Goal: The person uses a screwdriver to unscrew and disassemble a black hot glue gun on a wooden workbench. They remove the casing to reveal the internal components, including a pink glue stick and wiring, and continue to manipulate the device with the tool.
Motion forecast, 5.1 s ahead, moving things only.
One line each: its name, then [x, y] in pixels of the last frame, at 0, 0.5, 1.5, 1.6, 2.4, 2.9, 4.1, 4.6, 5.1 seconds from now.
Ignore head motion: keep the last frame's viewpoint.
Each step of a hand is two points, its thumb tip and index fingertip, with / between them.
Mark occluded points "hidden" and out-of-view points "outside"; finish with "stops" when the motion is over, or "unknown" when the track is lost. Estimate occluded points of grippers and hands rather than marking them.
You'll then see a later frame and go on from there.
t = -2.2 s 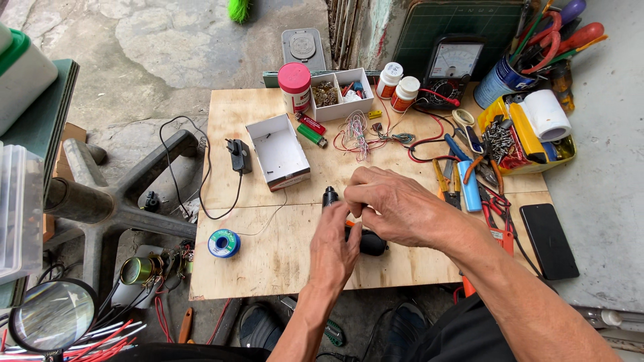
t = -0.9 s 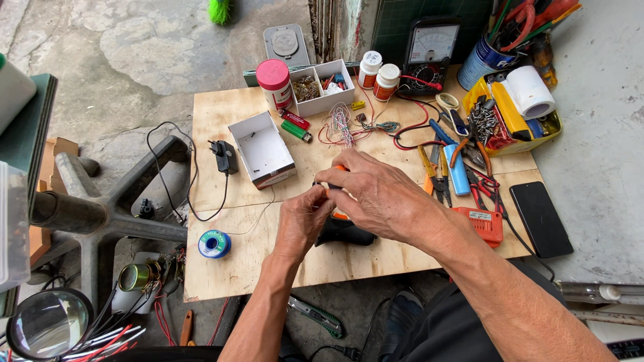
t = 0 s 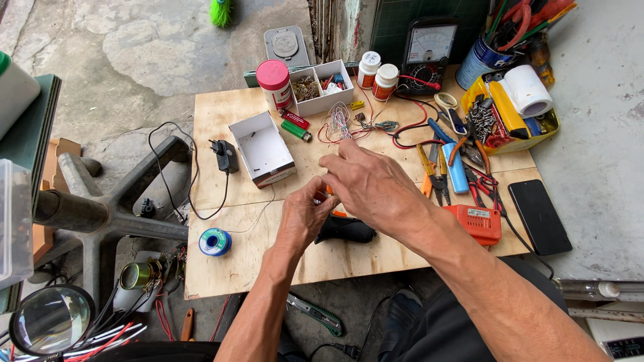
orange and blue screwdriver: [330, 188] [334, 176] [339, 175] [341, 172] [350, 154] [346, 152] [339, 169] [342, 163] [343, 164]
left hand: [342, 196]/[328, 198] [344, 202]/[333, 200] [338, 200]/[332, 205] [341, 198]/[333, 200] [339, 217]/[306, 195] [338, 216]/[307, 194] [337, 216]/[310, 193] [335, 215]/[312, 193] [332, 218]/[311, 193]
right hand: [323, 178]/[331, 179] [327, 176]/[337, 177] [333, 182]/[330, 167] [332, 178]/[331, 162] [347, 149]/[347, 146] [341, 146]/[341, 145] [329, 144]/[348, 146] [337, 146]/[347, 141] [339, 150]/[344, 144]

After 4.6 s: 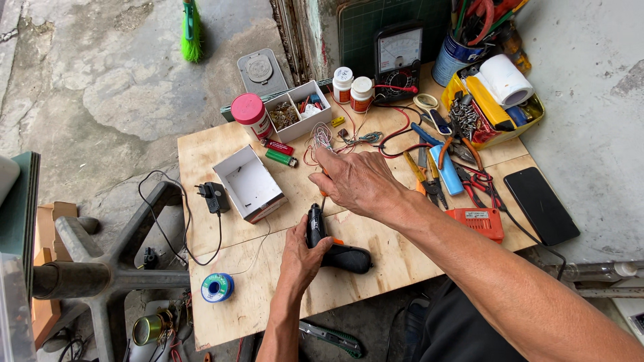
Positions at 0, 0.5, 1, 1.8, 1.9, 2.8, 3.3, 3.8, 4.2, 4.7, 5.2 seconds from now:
black glue gun body: [328, 247] [327, 249] [323, 254] [322, 254] [322, 254] [312, 257] [311, 257] [309, 270] stops
orange and blue screwdriver: [325, 192] [326, 194] [332, 185] [332, 184] [334, 189] [331, 199] [336, 200] [333, 197] [337, 204] stops
left hand: [332, 238]/[306, 217] [329, 241]/[306, 217] [320, 244]/[305, 216] [317, 245]/[303, 213] [318, 246]/[304, 213] [311, 247]/[310, 211] [309, 247]/[313, 209] [333, 220]/[341, 210] [334, 215]/[333, 216] [345, 213]/[336, 215] [342, 213]/[328, 211]
right hand: [317, 176]/[327, 169] [319, 181]/[323, 173] [333, 189]/[329, 189] [336, 180]/[317, 168] [324, 162]/[332, 163] [325, 182]/[318, 184] [339, 201]/[325, 187] [327, 189]/[329, 189] [318, 172]/[338, 178] [333, 185]/[338, 179] [339, 183]/[347, 185]

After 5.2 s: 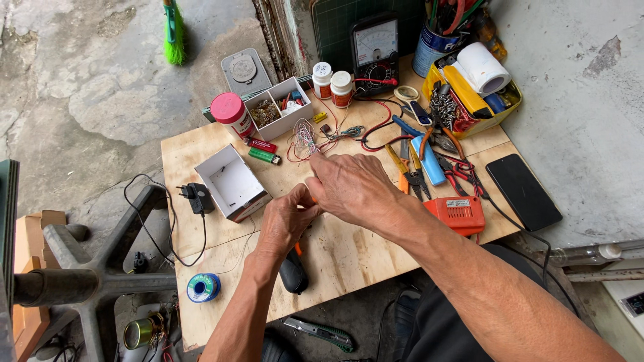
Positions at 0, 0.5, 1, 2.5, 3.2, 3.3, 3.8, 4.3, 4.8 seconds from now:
black glue gun body: [292, 266] [293, 265] [292, 262] [295, 253] [291, 269] [290, 271] [274, 247] [277, 245] [285, 240]
orange and blue screwdriver: [313, 198] [313, 192] [312, 181] [292, 183] [295, 186] [295, 180] [295, 172] [297, 186] [295, 190]
left hand: [324, 207]/[311, 207] [320, 210]/[314, 209] [309, 227]/[296, 200] [307, 228]/[298, 209] [311, 212]/[307, 194] [306, 209]/[307, 196] [310, 204]/[303, 212] [313, 205]/[304, 210] [317, 208]/[306, 208]
right hand: [314, 177]/[324, 178] [313, 179]/[311, 178] [311, 182]/[306, 175] [289, 184]/[290, 179] [296, 185]/[293, 178] [286, 176]/[297, 177] [273, 168]/[296, 160] [280, 164]/[286, 164] [282, 162]/[288, 161]

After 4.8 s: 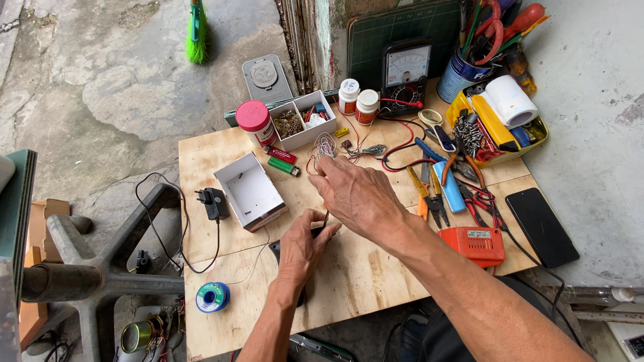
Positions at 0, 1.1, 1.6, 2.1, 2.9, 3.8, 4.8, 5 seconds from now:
black glue gun body: [302, 253] [309, 247] [311, 248] [307, 258] [314, 250] [317, 244] stops
orange and blue screwdriver: [328, 209] [347, 224] [366, 246] [364, 241] [299, 274] stops
left hand: [337, 224]/[325, 222] [323, 253]/[316, 226] [324, 249]/[318, 228] [312, 254]/[299, 233] [290, 264]/[307, 262] [300, 238]/[308, 231] [311, 240]/[313, 226] [312, 236]/[309, 222]
right hand: [316, 179]/[321, 178] [324, 182]/[331, 186] [342, 201]/[330, 199] [379, 213]/[374, 200] [313, 259]/[320, 234] [337, 252]/[333, 242] [350, 266]/[327, 241] [350, 262]/[330, 239]

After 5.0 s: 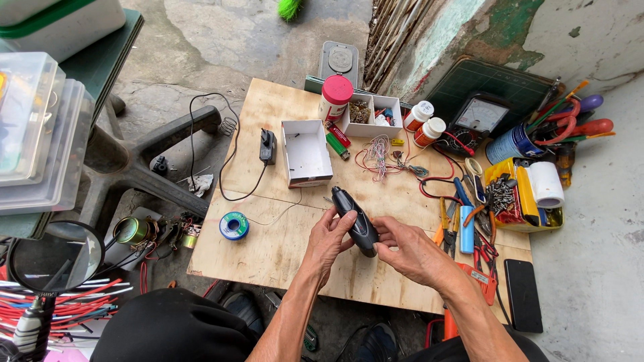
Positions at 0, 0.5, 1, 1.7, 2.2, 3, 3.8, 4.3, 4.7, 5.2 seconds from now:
black glue gun body: [356, 221] [358, 219] [342, 222] [343, 231] [343, 234] [339, 237] [334, 240] stops
black plastic casing half: hidden hidden hidden hidden hidden [350, 224] [352, 198] [322, 147] [313, 158] [314, 160]
left hand: [358, 211]/[349, 201] [374, 239]/[338, 204] [348, 238]/[347, 214] [350, 252]/[350, 218] [347, 254]/[351, 219] [343, 256]/[351, 225] [326, 239]/[320, 239] [291, 192]/[300, 193] [292, 176]/[297, 176] [289, 174]/[287, 163]
right hand: [379, 247]/[366, 222] [382, 244]/[370, 216] [350, 238]/[352, 220] [346, 231]/[345, 220] [347, 234]/[347, 222] [346, 232]/[354, 221] [348, 214]/[359, 197] [312, 140]/[319, 143] [319, 132]/[315, 146] [330, 140]/[324, 148]

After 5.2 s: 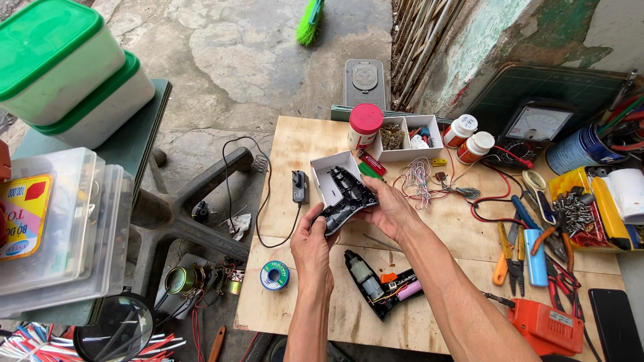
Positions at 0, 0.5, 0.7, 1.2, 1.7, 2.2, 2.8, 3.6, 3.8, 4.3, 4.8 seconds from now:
black plastic casing half: [348, 199] [344, 195] [343, 193] [340, 184] [341, 181] [360, 182] [347, 180] [335, 174] stops
left hand: [323, 219]/[320, 206] [315, 212]/[314, 198] [315, 211]/[313, 197] [314, 205]/[312, 190] [317, 205]/[316, 191] [319, 200]/[340, 195] [359, 201]/[349, 192] [343, 194]/[337, 181] [340, 194]/[334, 180] [346, 194]/[340, 179] [341, 190]/[338, 183]
right hand: [363, 175]/[357, 184] [360, 171]/[352, 182] [354, 171]/[349, 180] [360, 185]/[354, 186] [358, 183]/[356, 180] [383, 182]/[377, 178] [370, 182]/[366, 176] [358, 179]/[356, 166] [349, 186]/[348, 184] [350, 189]/[350, 189] [355, 185]/[350, 177]

